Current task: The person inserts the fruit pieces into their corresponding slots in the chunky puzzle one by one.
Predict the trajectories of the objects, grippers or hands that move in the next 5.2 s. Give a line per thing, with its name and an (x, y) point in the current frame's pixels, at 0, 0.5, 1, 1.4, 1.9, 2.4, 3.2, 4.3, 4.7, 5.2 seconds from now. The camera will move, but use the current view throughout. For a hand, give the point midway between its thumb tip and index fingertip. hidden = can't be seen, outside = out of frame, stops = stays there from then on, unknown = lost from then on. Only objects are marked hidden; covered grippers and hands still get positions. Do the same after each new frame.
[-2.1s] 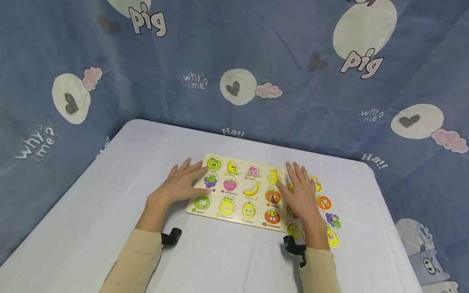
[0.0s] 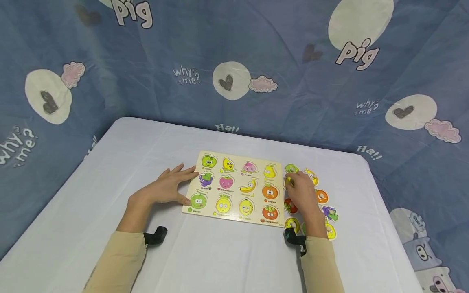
yellow mango puzzle piece: (290, 181) (290, 183) (289, 183) (287, 182) (272, 178) (257, 175) (234, 167) (226, 168) stops
right hand: (278, 180) (279, 184) (279, 183) (278, 182) (264, 178) (250, 173) (228, 165) (219, 165) stops

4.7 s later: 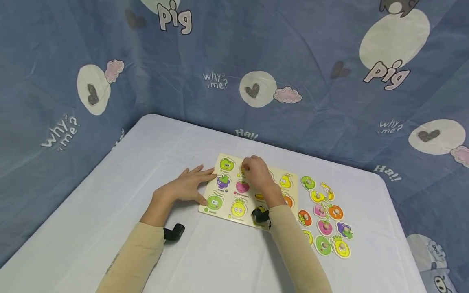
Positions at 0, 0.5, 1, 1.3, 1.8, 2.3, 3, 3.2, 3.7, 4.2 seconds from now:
right hand: (237, 168) (236, 171) (236, 173) (237, 173) (245, 170) (261, 168) (282, 169) (288, 172) (296, 178) (303, 188)

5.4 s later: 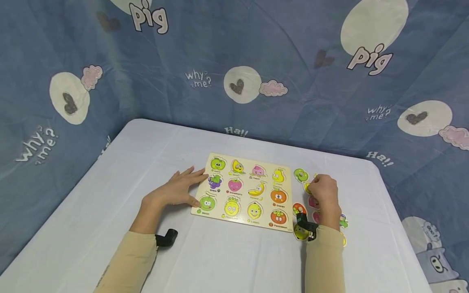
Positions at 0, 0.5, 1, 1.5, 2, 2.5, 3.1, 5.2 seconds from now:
yellow pear puzzle piece: (309, 187) (308, 187) (304, 181) (295, 176) (285, 174) (278, 175) stops
right hand: (303, 188) (303, 186) (299, 180) (289, 176) (281, 173) (273, 173) (271, 172) (290, 171)

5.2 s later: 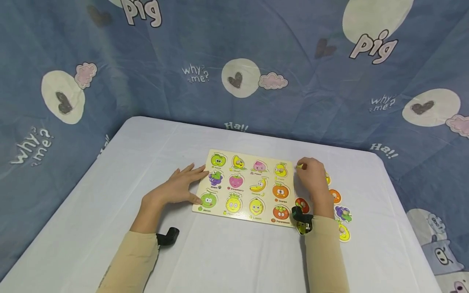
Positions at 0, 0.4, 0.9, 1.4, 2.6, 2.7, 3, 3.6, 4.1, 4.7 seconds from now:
yellow banana puzzle piece: (328, 178) (325, 176) (323, 173) (320, 171) (321, 172) (320, 172) (313, 175) (303, 178) (296, 178) (282, 179)
right hand: (291, 166) (298, 167) (307, 169) (312, 170) (316, 174) (315, 174) (307, 175) (298, 176) (292, 176) (277, 178)

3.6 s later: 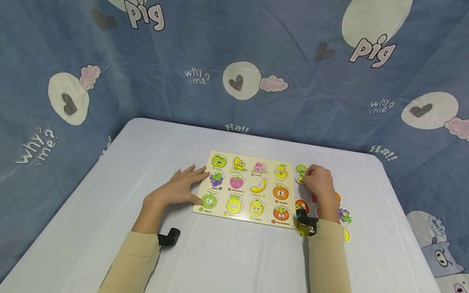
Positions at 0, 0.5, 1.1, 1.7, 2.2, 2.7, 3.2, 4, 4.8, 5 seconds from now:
yellow banana puzzle piece: (303, 179) (296, 179) (282, 180) (271, 183) (261, 187) (258, 190) (256, 189) (257, 188) stops
right hand: (298, 178) (292, 177) (278, 179) (268, 182) (257, 184) (253, 186) (253, 188) (251, 187) (264, 172) (271, 169)

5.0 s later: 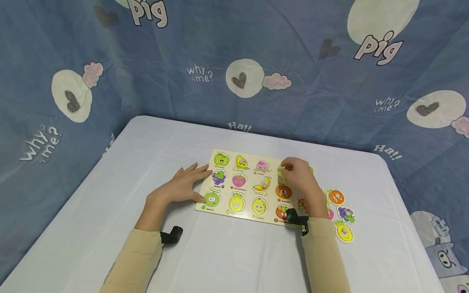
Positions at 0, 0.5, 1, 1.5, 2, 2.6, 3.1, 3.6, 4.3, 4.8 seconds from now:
green apple puzzle piece: (311, 169) (307, 169) (304, 168) (303, 169) (301, 170) (298, 170) (286, 171) (273, 173) (253, 167) (234, 165)
right hand: (274, 168) (284, 165) (296, 168) (297, 169) (296, 170) (293, 169) (282, 173) (273, 173) (253, 167) (236, 166)

